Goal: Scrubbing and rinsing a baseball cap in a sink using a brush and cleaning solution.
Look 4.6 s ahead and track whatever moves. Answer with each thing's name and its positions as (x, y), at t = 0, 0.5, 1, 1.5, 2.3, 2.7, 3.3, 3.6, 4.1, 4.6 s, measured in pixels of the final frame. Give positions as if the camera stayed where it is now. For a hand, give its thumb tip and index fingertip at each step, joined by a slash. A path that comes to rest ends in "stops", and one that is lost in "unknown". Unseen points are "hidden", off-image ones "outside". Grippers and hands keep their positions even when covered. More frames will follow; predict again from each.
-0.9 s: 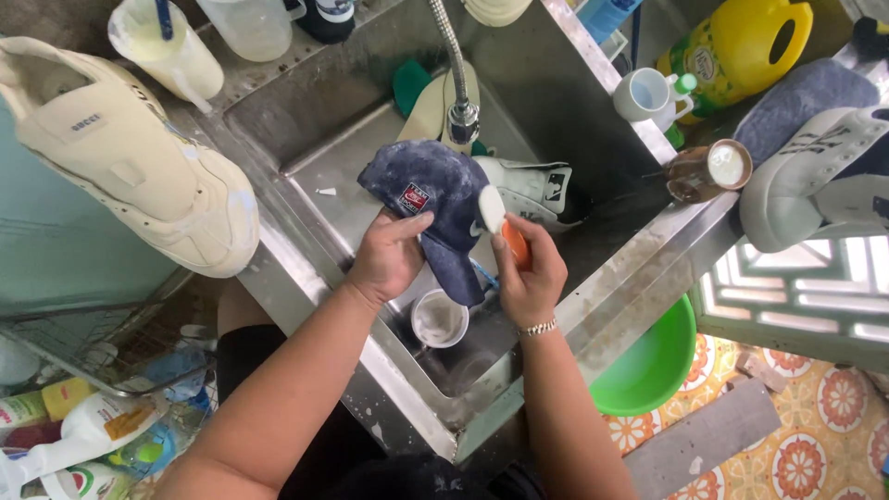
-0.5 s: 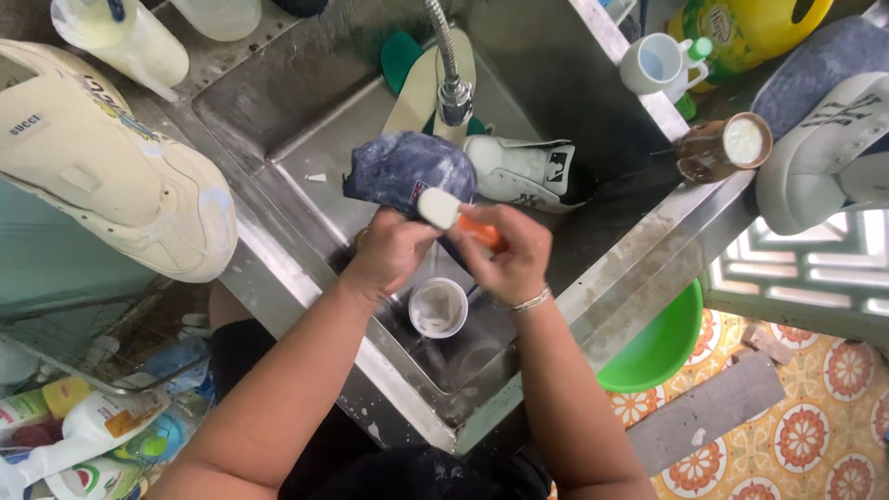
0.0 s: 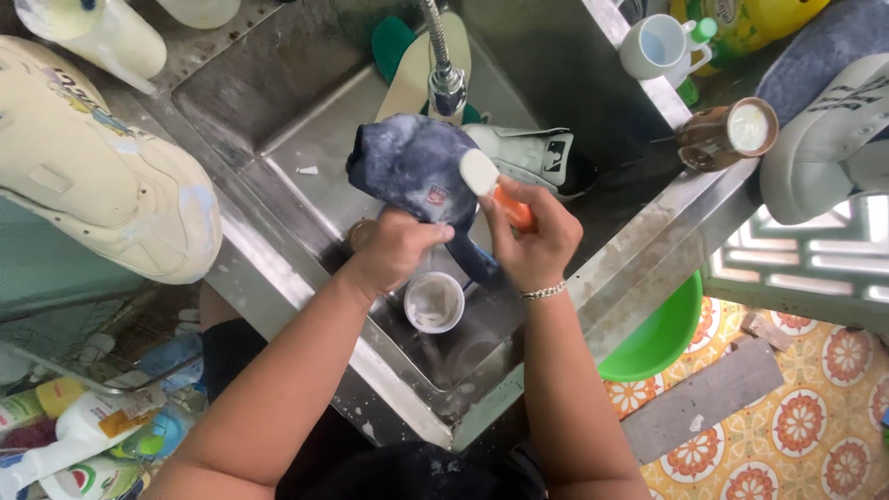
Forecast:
navy baseball cap: (417, 175) (422, 169) (421, 176) (425, 166) (419, 177) (414, 166) (409, 195) (422, 195) (433, 182) (404, 183)
orange and white scrub brush: (496, 190) (448, 223) (511, 173) (456, 217) (496, 174) (455, 216) (531, 154) (526, 179) (542, 169) (454, 205)
left hand: (449, 231)/(457, 222) (448, 241)/(457, 234) (440, 227)/(459, 202) (445, 235)/(455, 222) (439, 234)/(456, 208) (432, 237)/(441, 207) (369, 203)/(379, 145) (357, 159)/(390, 155) (379, 221)/(436, 170) (376, 217)/(425, 187)
right hand: (479, 197)/(499, 188) (461, 219)/(477, 206) (489, 193)/(507, 186) (461, 220)/(476, 211) (478, 191)/(494, 184) (461, 213)/(480, 203) (536, 180)/(520, 192) (514, 172)/(489, 163) (510, 186)/(507, 172) (458, 212)/(469, 198)

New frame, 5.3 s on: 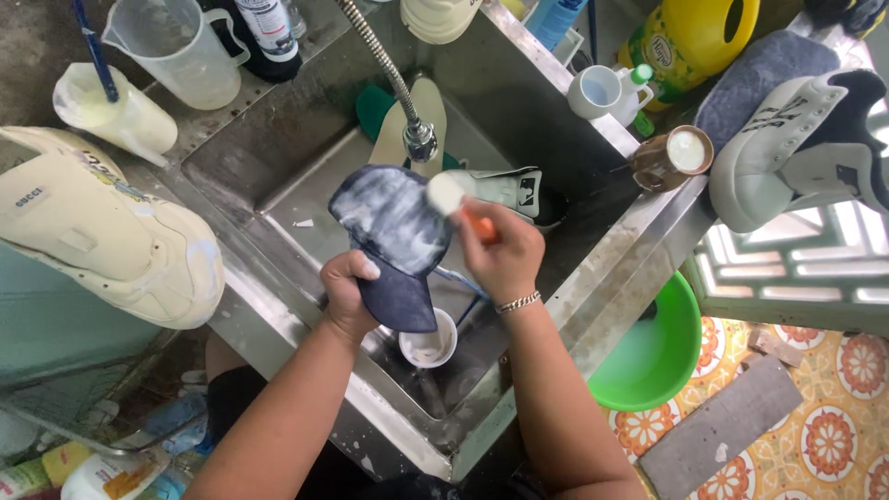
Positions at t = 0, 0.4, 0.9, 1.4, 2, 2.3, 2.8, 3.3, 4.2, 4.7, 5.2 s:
navy baseball cap: (392, 236) (390, 234) (386, 236) (381, 235) (383, 238) (385, 240) (393, 258) (443, 256) (378, 210) (387, 227) (416, 258)
orange and white scrub brush: (463, 210) (450, 220) (453, 223) (416, 261) (415, 269) (419, 265) (478, 199) (570, 205) (436, 228) (450, 224) hidden
left hand: (367, 268)/(403, 229) (356, 265)/(399, 225) (347, 268)/(388, 221) (337, 264)/(383, 219) (334, 264)/(380, 218) (336, 267)/(378, 222) (285, 206)/(396, 201) (362, 270)/(397, 237) (400, 261)/(406, 261) (402, 267)/(405, 267) (362, 248)/(384, 236)
right hand: (447, 224)/(456, 213) (445, 231)/(456, 223) (441, 236)/(453, 227) (428, 255)/(437, 244) (429, 263)/(437, 250) (427, 259)/(434, 246) (489, 197)/(444, 212) (543, 213)/(532, 194) (446, 228)/(452, 214) (447, 238)/(453, 225) (481, 209)/(467, 214)

